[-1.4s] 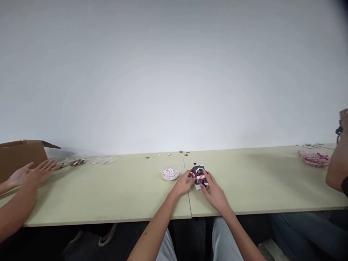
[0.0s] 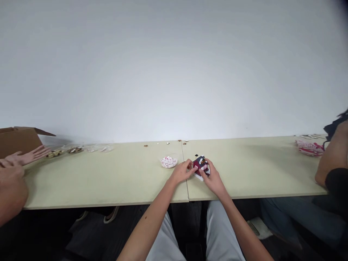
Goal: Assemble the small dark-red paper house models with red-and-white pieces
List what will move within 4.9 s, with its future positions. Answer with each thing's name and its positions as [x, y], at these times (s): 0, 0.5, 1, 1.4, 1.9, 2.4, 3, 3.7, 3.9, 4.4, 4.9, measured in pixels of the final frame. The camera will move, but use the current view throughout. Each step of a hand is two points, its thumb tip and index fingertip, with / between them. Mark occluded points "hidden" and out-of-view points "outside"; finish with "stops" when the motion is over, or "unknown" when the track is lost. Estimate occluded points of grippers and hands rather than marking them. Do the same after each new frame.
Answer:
dark-red paper house model: [201, 167] [200, 167] [201, 167] [201, 167] [198, 168] [197, 167] [196, 166] [194, 163] stops
left hand: [197, 168]/[193, 168] [197, 169]/[193, 167] [197, 170]/[193, 169] [198, 171]/[194, 167] [199, 171]/[196, 158] [199, 172]/[196, 156] [199, 171]/[194, 156] stops
right hand: [201, 169]/[204, 159] [202, 169]/[203, 159] [202, 169]/[204, 160] [201, 170]/[204, 160] [202, 169]/[202, 159] [201, 171]/[201, 158] [200, 171]/[202, 162] [201, 170]/[199, 165] stops

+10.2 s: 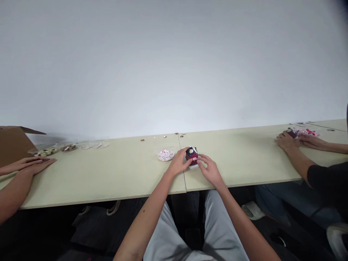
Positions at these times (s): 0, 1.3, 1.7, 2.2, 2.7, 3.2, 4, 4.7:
dark-red paper house model: [191, 157] [191, 157] [192, 157] [191, 157] [189, 161] [163, 175] [96, 161] [40, 162]
dark-red paper house model: [291, 134] [291, 134] [291, 134] [291, 134] [291, 134] [291, 134] [211, 149] [200, 156]
left hand: [192, 159]/[190, 148] [192, 160]/[190, 148] [193, 160]/[190, 148] [193, 161]/[190, 148] [194, 163]/[191, 148] [166, 177]/[163, 159] [105, 151]/[98, 146] [169, 154]/[167, 154]
right hand: [198, 161]/[195, 159] [198, 161]/[195, 159] [198, 161]/[195, 159] [199, 161]/[196, 159] [199, 161]/[196, 162] [218, 147]/[222, 140] [210, 148]/[215, 138] [201, 158]/[202, 145]

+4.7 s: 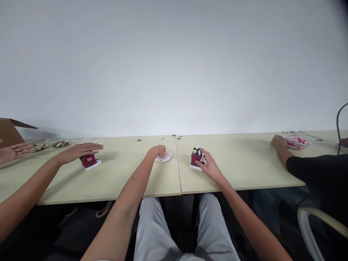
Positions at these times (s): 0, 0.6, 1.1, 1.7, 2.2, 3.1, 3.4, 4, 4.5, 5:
left hand: [166, 156]/[164, 155] [162, 160]/[163, 158] [172, 147]/[172, 148] [183, 168]/[182, 170] [187, 167]/[187, 165] [193, 167]/[190, 167] [193, 168]/[190, 167] [192, 166]/[190, 165] [191, 167]/[192, 165] [193, 167]/[190, 168]
right hand: [198, 161]/[199, 148] [197, 165]/[198, 152] [197, 166]/[198, 153] [198, 166]/[199, 153] [198, 166]/[199, 153] [197, 167]/[198, 153] [197, 167]/[197, 153] [197, 167]/[198, 153] [197, 167]/[199, 152] [197, 166]/[198, 156]

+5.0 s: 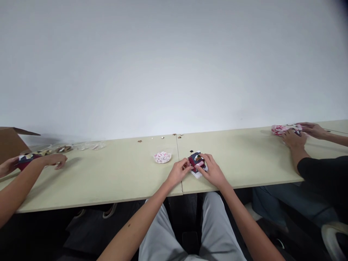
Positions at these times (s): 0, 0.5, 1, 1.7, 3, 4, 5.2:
dark-red paper house model: [197, 164] [197, 164] [197, 164] [196, 164] [193, 166] [193, 166] [120, 167]
left hand: [194, 167]/[190, 169] [194, 168]/[191, 169] [193, 167]/[191, 166] [193, 166]/[190, 166] [196, 172]/[191, 153] [196, 172]/[190, 154] [124, 166]/[120, 156]
right hand: [198, 166]/[198, 155] [198, 166]/[199, 155] [198, 167]/[199, 156] [198, 167]/[198, 156] [198, 170]/[197, 155] [199, 170]/[197, 155] [221, 145]/[228, 135]

